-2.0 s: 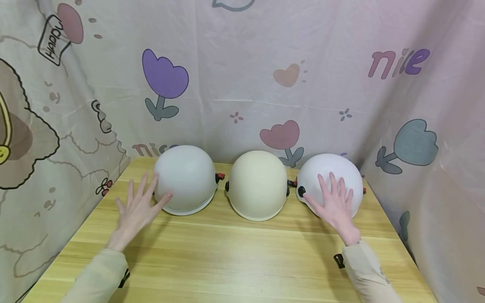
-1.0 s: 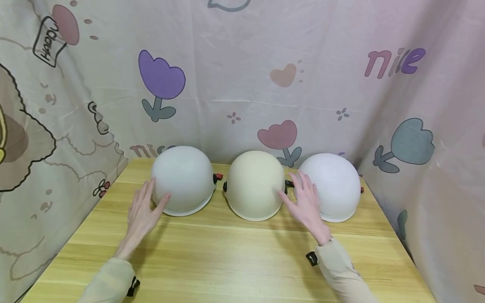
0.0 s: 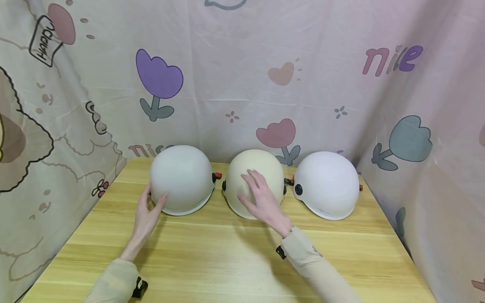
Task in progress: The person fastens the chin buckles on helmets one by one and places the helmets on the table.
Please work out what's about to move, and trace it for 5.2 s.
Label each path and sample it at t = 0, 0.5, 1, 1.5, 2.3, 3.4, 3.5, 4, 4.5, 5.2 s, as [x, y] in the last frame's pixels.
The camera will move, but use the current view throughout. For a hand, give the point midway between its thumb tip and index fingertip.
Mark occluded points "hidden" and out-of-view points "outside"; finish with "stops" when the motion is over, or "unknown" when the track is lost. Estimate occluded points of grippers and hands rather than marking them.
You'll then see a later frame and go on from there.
left hand: [149, 189] [146, 192] [146, 190] [146, 189] [148, 186] [148, 182] [148, 182] [145, 178] [143, 173] [140, 170]
right hand: [235, 186] [217, 185] [203, 183] [195, 180] [187, 177] [184, 175] [184, 175] [184, 173] [186, 172] [186, 169]

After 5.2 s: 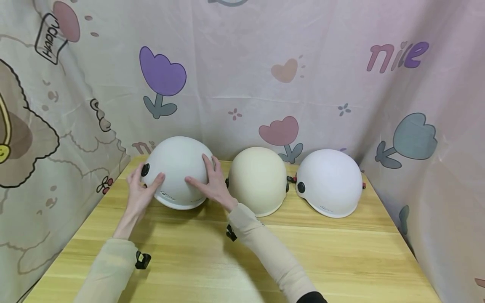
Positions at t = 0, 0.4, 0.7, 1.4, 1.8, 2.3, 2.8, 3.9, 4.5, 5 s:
light gray helmet: [178, 172] [177, 172] [177, 172] [178, 172] [178, 172] [178, 174] [182, 175] [189, 181] [185, 180] [185, 181]
left hand: [144, 167] [144, 165] [142, 162] [145, 158] [143, 157] [147, 156] [155, 159] [170, 173] [156, 179] [150, 181]

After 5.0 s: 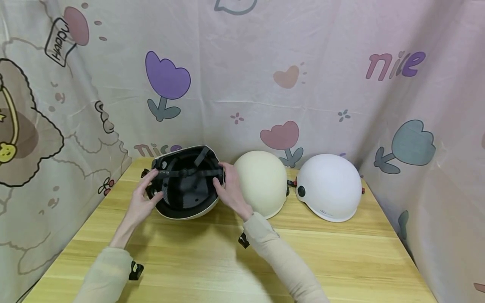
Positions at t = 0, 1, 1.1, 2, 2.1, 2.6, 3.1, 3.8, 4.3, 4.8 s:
left hand: [153, 182] [142, 180] [143, 181] [149, 186] stops
right hand: [211, 171] [211, 181] [211, 180] [211, 175] [210, 174] [204, 170] [195, 168] [184, 170] [179, 173] [174, 176]

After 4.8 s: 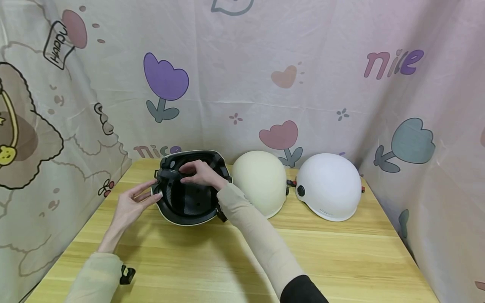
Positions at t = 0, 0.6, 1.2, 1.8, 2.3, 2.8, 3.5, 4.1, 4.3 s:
right hand: [173, 177] [174, 176] [183, 176] [184, 178] [184, 174] stops

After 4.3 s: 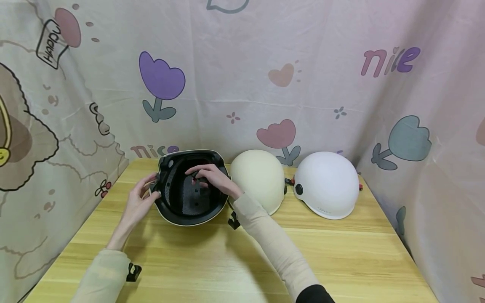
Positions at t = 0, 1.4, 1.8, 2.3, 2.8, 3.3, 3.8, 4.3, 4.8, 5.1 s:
left hand: [150, 183] [149, 183] [148, 183] [148, 183] [147, 175] [135, 167] [147, 161] [167, 168] [169, 172] [173, 174]

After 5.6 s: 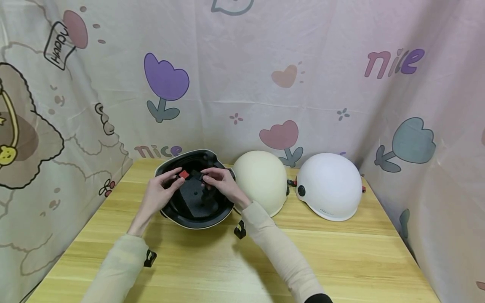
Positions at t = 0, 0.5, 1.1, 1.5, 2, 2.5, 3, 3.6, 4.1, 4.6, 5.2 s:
left hand: [176, 175] [177, 177] [178, 180] [180, 182] [181, 185] [181, 186] [182, 187] [181, 185] [177, 187] [174, 190] [172, 192]
right hand: [195, 176] [196, 176] [195, 177] [195, 178] [194, 179] [194, 181] [193, 182] [194, 180] [194, 181] [192, 184] [194, 190]

